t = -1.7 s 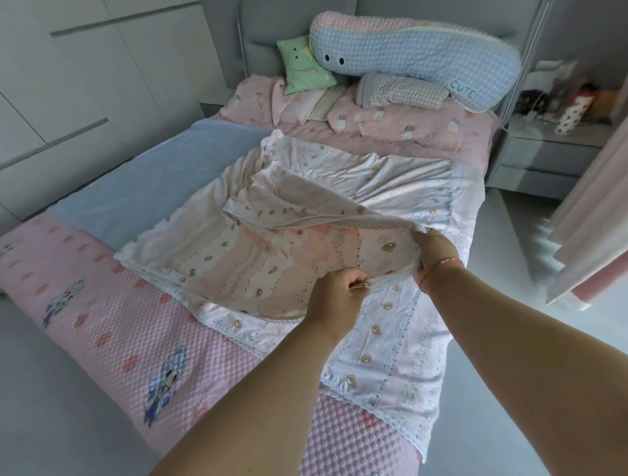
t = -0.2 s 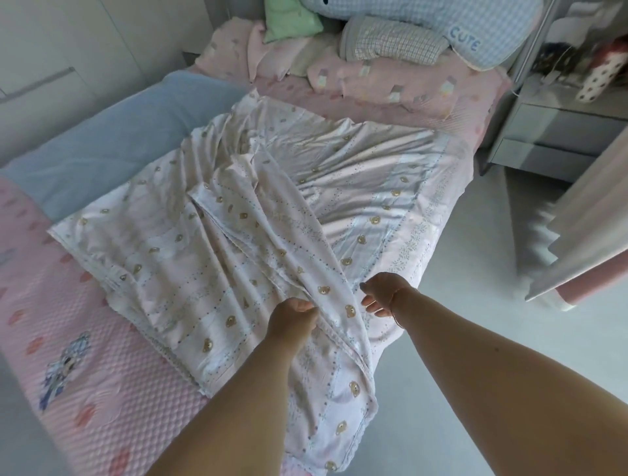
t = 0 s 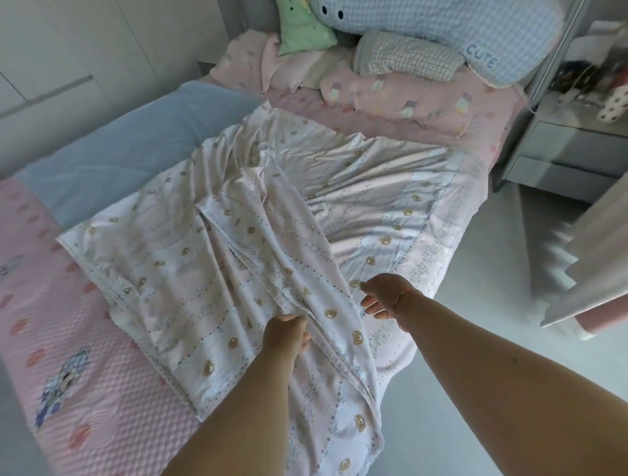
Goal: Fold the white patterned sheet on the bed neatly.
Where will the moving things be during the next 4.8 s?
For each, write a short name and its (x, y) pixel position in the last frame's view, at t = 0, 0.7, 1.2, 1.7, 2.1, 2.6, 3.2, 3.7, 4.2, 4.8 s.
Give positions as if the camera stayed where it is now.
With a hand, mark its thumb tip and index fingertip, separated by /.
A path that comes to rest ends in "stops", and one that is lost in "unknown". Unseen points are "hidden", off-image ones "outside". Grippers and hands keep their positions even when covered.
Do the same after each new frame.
white patterned sheet: (280, 250) (274, 227) (279, 203) (286, 182) (297, 186) (301, 190) (297, 196) (314, 180) (315, 172) (328, 164)
left hand: (301, 323)/(305, 323) (275, 265)/(273, 277) (293, 218)/(292, 224) (343, 181)/(346, 192) (331, 187)/(337, 199) (350, 178)/(359, 186) (404, 177)/(403, 179) (404, 165)/(397, 174) (368, 174)/(350, 177) (391, 154)/(389, 159)
right hand: (364, 284)/(361, 294) (333, 225)/(334, 231) (333, 204)/(333, 209) (332, 174)/(338, 185) (360, 181)/(358, 190) (383, 177)/(382, 186) (444, 193)/(449, 202) (421, 154)/(422, 169) (415, 137)/(417, 152) (414, 143)/(418, 147)

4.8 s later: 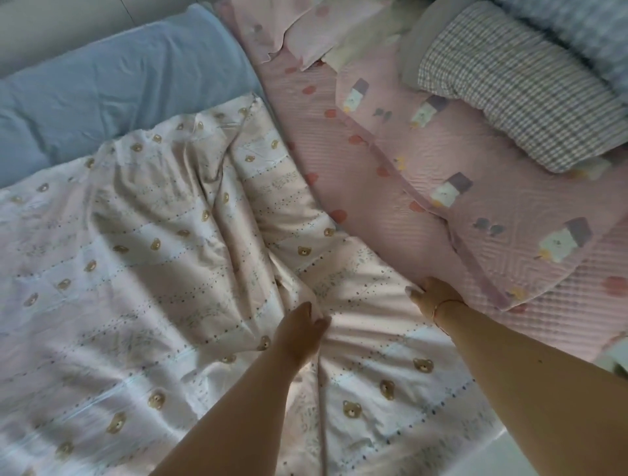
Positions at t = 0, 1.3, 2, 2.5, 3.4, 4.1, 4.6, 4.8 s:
white patterned sheet: (186, 299) (190, 294) (190, 290) (220, 288) (260, 280) (221, 281) (217, 286) (210, 298)
left hand: (326, 314)/(317, 323) (417, 414)/(427, 398) (374, 434)/(368, 423) (426, 452)/(427, 465) (497, 357)/(487, 343) (420, 368)/(419, 362) (404, 398)/(403, 395) (368, 413)/(369, 412)
right hand: (407, 286)/(417, 290) (451, 319)/(479, 322) (441, 352)/(483, 348) (482, 398)/(487, 402) (516, 412)/(527, 408) (490, 381)/(495, 390) (522, 400)/(528, 397) (520, 409)/(524, 403)

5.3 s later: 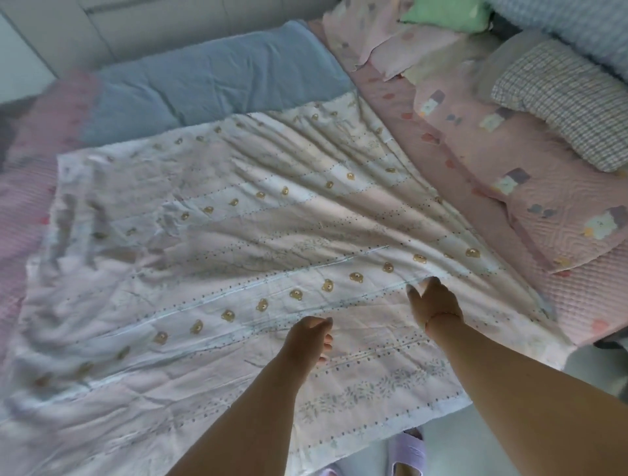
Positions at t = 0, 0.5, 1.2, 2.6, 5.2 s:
white patterned sheet: (260, 270) (260, 270) (260, 270) (230, 255) hidden
left hand: (329, 320)/(331, 326) (161, 381)/(170, 388) outside outside unknown
right hand: (409, 283)/(425, 281) (263, 300)/(276, 309) (109, 397)/(140, 383) outside/(53, 461) unknown

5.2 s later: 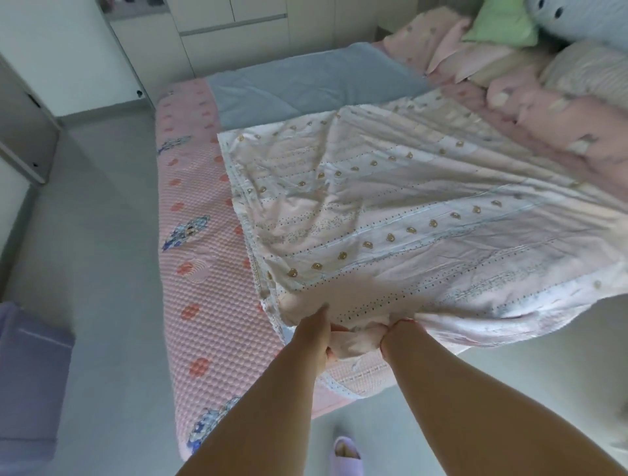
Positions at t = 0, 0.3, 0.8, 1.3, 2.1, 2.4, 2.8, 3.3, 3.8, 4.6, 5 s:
white patterned sheet: hidden (389, 209) (379, 191) (329, 170) (321, 148) (322, 138) (301, 119) (297, 127) (299, 130) (308, 142) (309, 145)

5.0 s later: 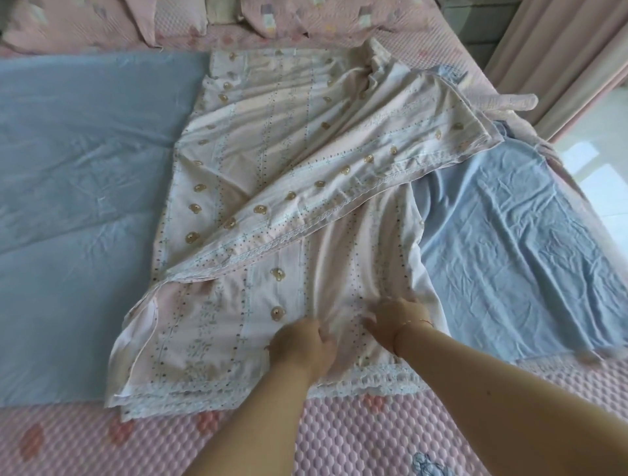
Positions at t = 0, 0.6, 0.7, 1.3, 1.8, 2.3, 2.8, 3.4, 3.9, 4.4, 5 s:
white patterned sheet: (304, 216) (300, 221) (300, 217) (304, 224) (305, 214) (334, 220) (363, 274) (315, 396) (314, 334) (297, 293) (260, 259)
left hand: (331, 329)/(322, 339) (315, 302)/(307, 298) (296, 306)/(290, 329) (191, 304)/(124, 308) (188, 291)/(172, 292) (253, 291)/(260, 287) (249, 381)/(246, 379) outside (270, 447)/(270, 455) (313, 390)/(314, 371) (140, 311)/(123, 302)
right hand: (366, 310)/(371, 303) (334, 304)/(328, 291) (354, 300)/(354, 308) (383, 289)/(427, 271) (394, 272)/(399, 277) (396, 258)/(409, 265) (469, 315)/(477, 308) outside (375, 369)/(378, 383) (324, 273)/(327, 284) (172, 227)/(186, 232)

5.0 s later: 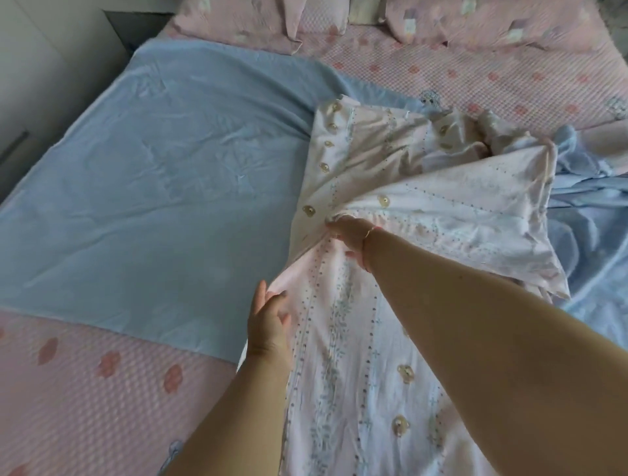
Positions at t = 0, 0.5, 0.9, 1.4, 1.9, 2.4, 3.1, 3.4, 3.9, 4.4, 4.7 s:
white patterned sheet: (412, 275) (414, 263) (413, 240) (407, 213) (404, 207) (411, 206) (409, 202) (409, 190) (411, 176) (413, 175) (414, 171)
left hand: (285, 293)/(265, 279) (373, 272)/(373, 272) (385, 235)/(385, 231) (364, 220)/(374, 232) (347, 209)/(359, 216) (345, 215)/(358, 216) (364, 201)/(369, 215) (364, 164)/(376, 172) (341, 101)/(339, 105) (372, 171)/(387, 135) (366, 123)/(369, 128)
right hand: (325, 222)/(327, 227) (414, 243)/(403, 259) (423, 214)/(404, 233) (378, 162)/(365, 172) (435, 192)/(417, 212) (396, 156)/(371, 161) (396, 182)/(380, 203) (399, 177)/(383, 198) (397, 177)/(389, 195) (391, 168)/(379, 196) (393, 168)/(385, 195)

